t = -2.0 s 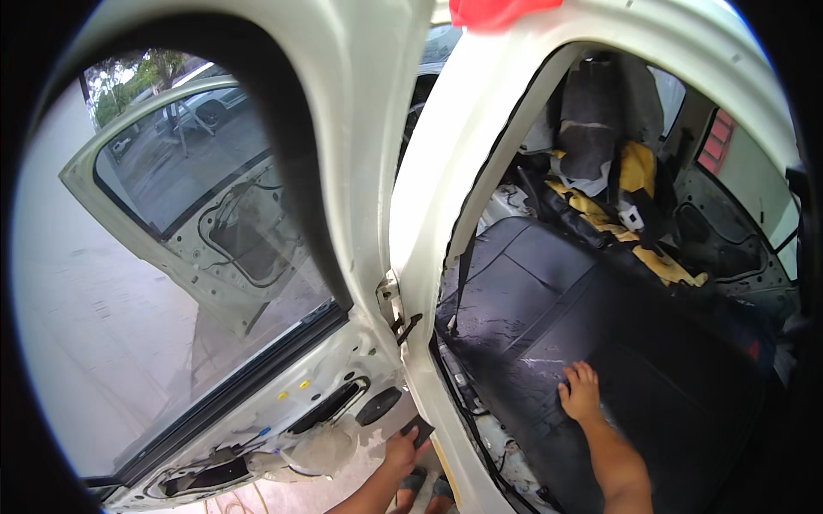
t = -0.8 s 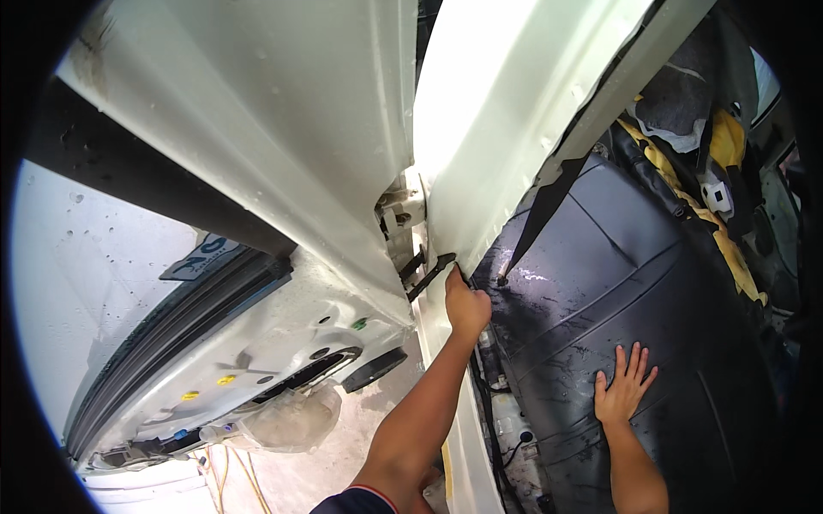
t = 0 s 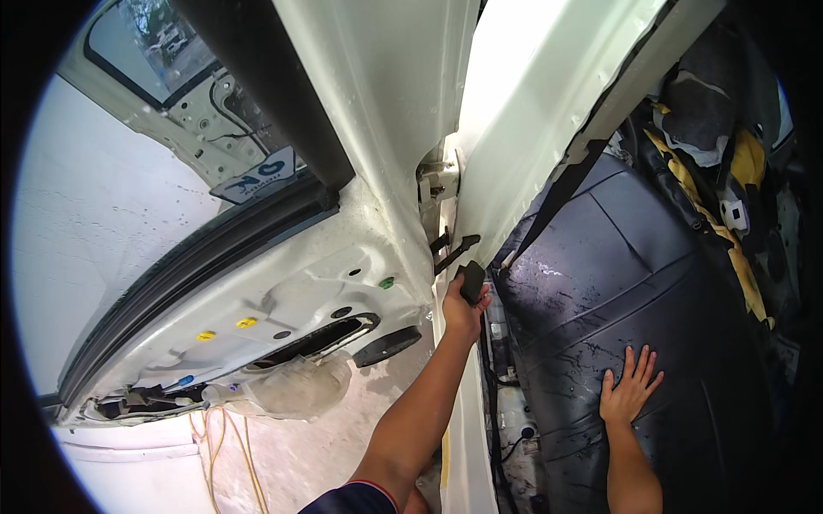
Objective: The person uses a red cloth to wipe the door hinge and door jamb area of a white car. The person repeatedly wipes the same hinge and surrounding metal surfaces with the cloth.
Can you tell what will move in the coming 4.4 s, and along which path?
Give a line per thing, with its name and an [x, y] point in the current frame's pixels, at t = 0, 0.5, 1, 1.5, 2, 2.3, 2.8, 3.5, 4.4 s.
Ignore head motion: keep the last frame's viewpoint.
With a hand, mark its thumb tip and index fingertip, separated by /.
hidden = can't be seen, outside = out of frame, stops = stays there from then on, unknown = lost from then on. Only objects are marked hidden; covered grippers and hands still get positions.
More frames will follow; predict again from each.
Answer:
small dark abrasive pad: [472, 281] [468, 297] [470, 288] [484, 267] [478, 269] [480, 265] [485, 258] [488, 251] [479, 284]
left hand: [472, 277]/[468, 273] [471, 293]/[468, 292] [476, 289]/[475, 287] [483, 276]/[476, 260] [478, 276]/[475, 260] [480, 276]/[476, 261] [484, 270]/[480, 246] [501, 271]/[481, 240] [475, 290]/[482, 282]

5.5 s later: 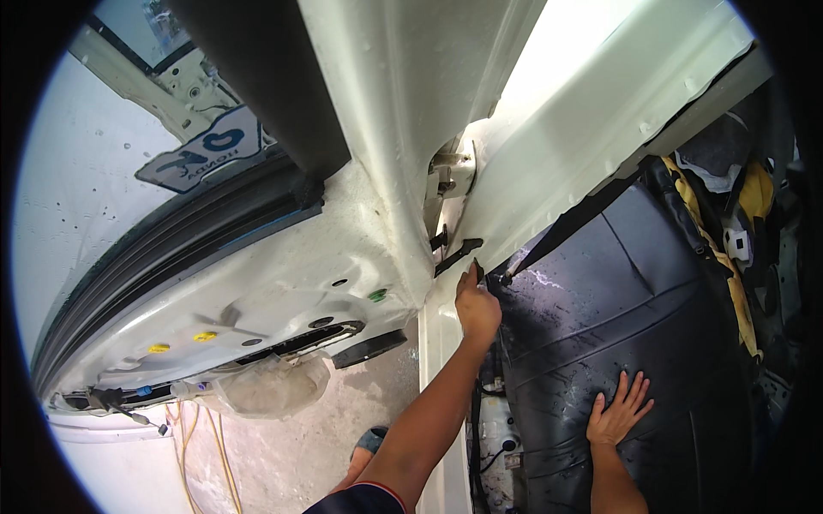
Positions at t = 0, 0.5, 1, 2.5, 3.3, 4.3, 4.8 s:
small dark abrasive pad: [478, 271] [475, 266] [474, 257] [489, 247] [490, 253] [489, 242] [479, 287]
left hand: [480, 285]/[470, 262] [494, 290]/[469, 260] [495, 291]/[474, 253] [519, 285]/[482, 242] [520, 276]/[479, 241] [519, 276]/[482, 242] [481, 290]/[459, 275]

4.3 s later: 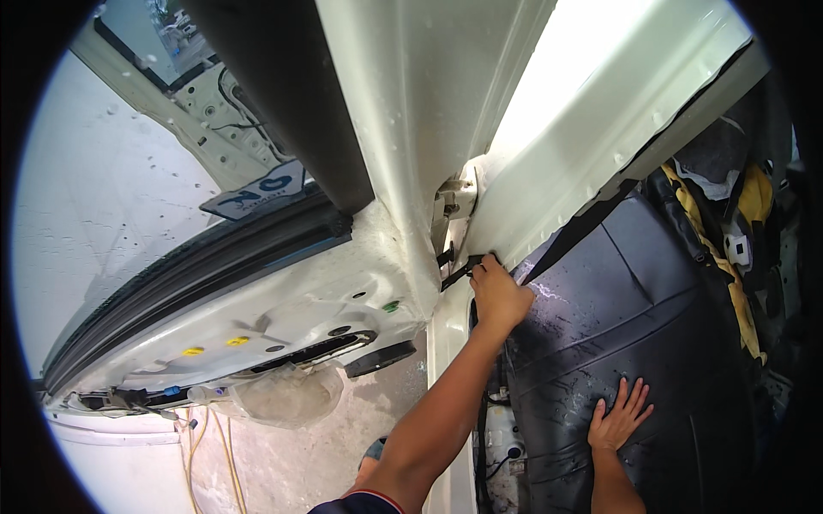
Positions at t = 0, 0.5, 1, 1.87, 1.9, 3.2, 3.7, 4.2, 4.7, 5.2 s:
small dark abrasive pad: [492, 257] [484, 300] [461, 294] [483, 300] [483, 300] [481, 286] [474, 291] [478, 287] [492, 284] [494, 280]
left hand: [521, 289]/[486, 257] [486, 303]/[466, 289] [465, 294]/[456, 289] [495, 305]/[478, 291] [495, 304]/[478, 290] [492, 303]/[475, 284] [480, 307]/[471, 288] [486, 307]/[473, 285] [500, 300]/[487, 280] [504, 297]/[489, 276]

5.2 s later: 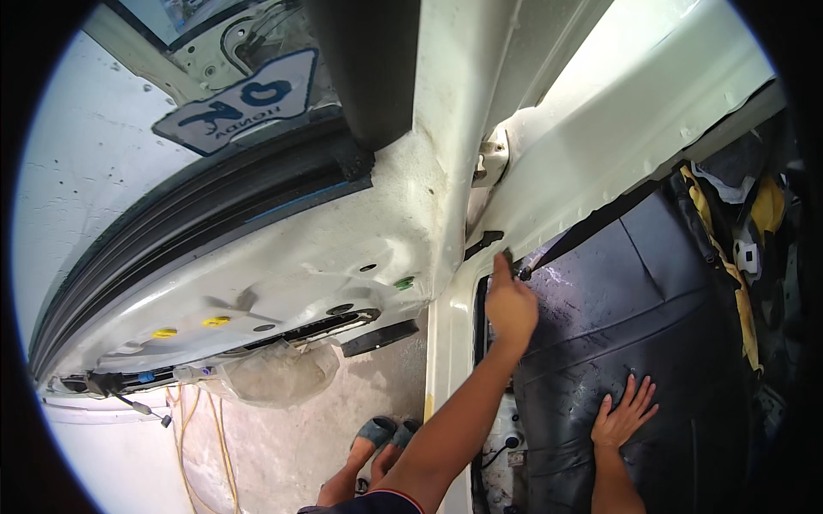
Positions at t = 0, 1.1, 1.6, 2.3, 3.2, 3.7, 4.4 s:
small dark abrasive pad: [507, 260] [517, 266] [519, 261] [543, 255] [509, 260] [505, 264] [493, 269]
left hand: [516, 279]/[501, 255] [526, 269]/[510, 250] [560, 282]/[512, 254] [579, 288]/[528, 244] [549, 282]/[499, 251] [552, 285]/[497, 258] [540, 287]/[487, 265]

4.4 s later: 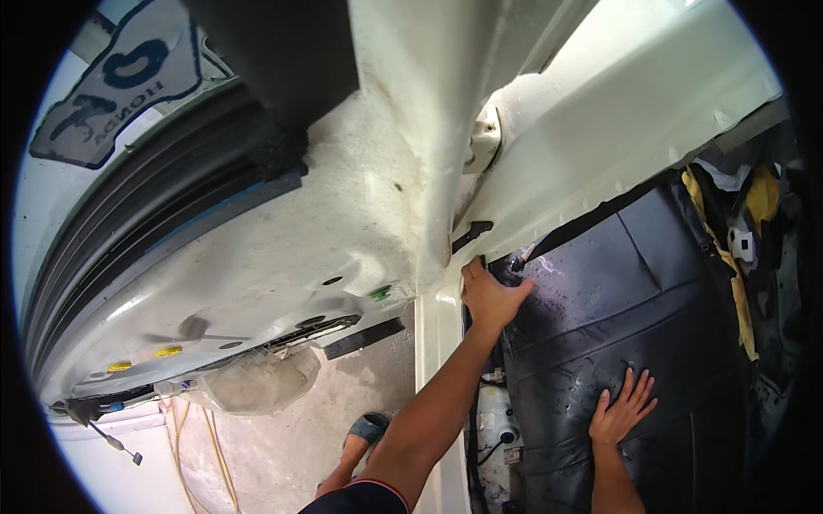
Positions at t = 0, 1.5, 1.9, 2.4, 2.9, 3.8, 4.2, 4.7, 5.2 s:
small dark abrasive pad: [481, 261] [482, 261] [470, 263] [472, 266] [479, 260] [496, 247] [502, 244] [485, 255] [486, 253]
left hand: [532, 278]/[474, 256] [516, 287]/[473, 254] [467, 271]/[463, 257] [476, 277]/[469, 260] [492, 282]/[477, 261] [520, 278]/[493, 252] [522, 281]/[495, 250] [511, 289]/[479, 259] [518, 292]/[482, 254]

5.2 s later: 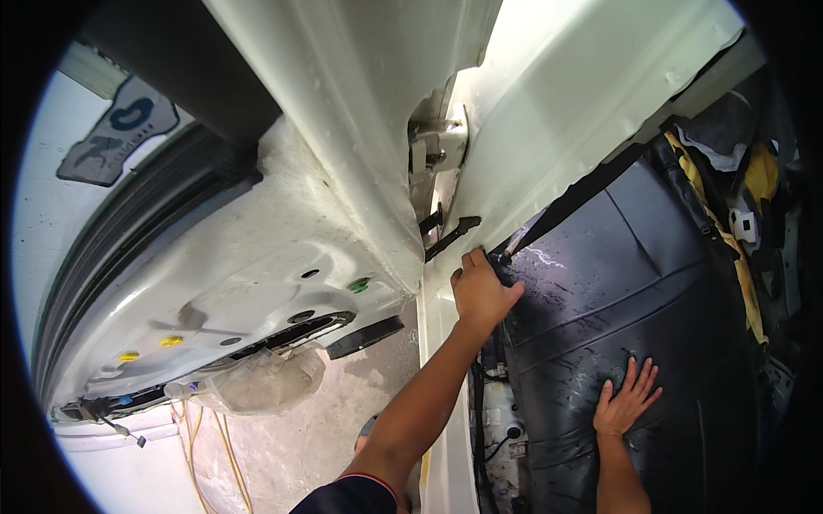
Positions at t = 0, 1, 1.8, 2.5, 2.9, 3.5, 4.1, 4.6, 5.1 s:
small dark abrasive pad: [481, 249] [461, 264] [458, 274] [459, 264] [458, 270] [461, 286] [459, 282] [460, 263] [477, 253]
left hand: [516, 286]/[477, 250] [500, 290]/[456, 262] [498, 299]/[456, 274] [473, 288]/[456, 267] [474, 293]/[455, 277] [472, 292]/[456, 287] [466, 287]/[457, 279] [461, 268]/[460, 265] [481, 265]/[473, 243]

